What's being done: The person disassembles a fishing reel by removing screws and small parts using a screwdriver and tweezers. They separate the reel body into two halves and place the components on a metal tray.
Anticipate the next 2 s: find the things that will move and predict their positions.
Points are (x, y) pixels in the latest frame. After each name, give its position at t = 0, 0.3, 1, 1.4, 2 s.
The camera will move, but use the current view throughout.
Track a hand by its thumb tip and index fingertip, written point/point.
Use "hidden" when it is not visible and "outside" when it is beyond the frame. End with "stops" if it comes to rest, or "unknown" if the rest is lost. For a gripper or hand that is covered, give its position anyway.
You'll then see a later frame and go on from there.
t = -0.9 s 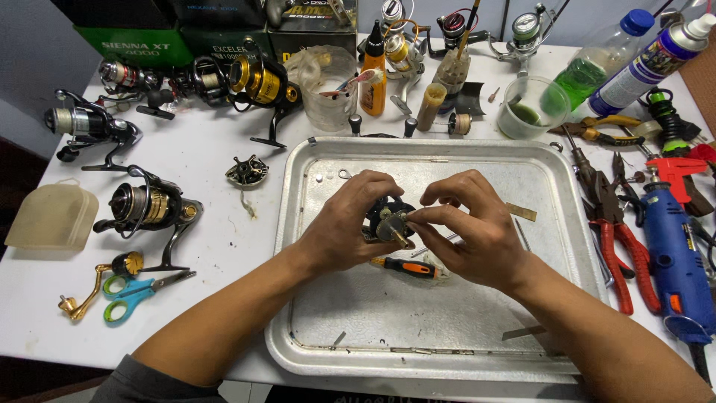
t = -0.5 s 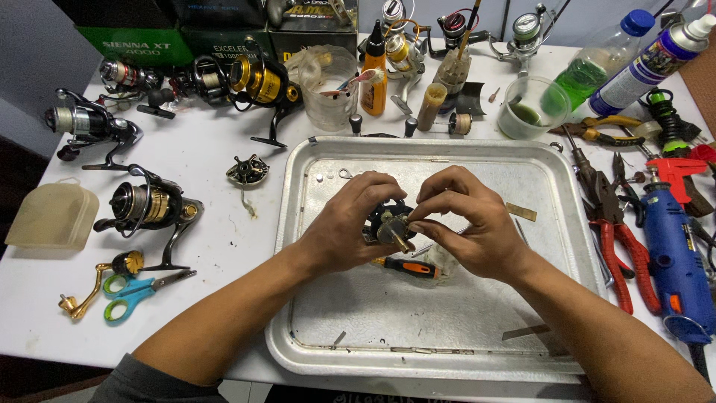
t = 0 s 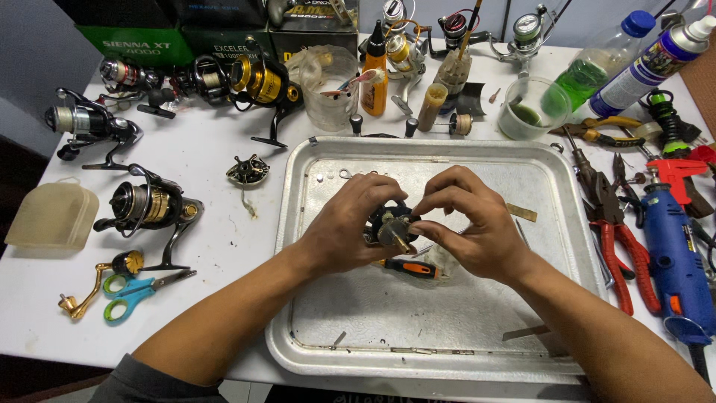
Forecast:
black fishing reel side plate with gear and shaft: (388, 226) (386, 216) (378, 205) (380, 206) (383, 209)
left hand: (411, 246)/(408, 194) (406, 248)/(396, 186) (393, 217)/(384, 196) (398, 221)/(385, 198) (401, 229)/(387, 197)
right hand: (415, 224)/(417, 211) (412, 225)/(411, 198) (395, 243)/(397, 179) (394, 246)/(396, 181) (394, 246)/(394, 186)

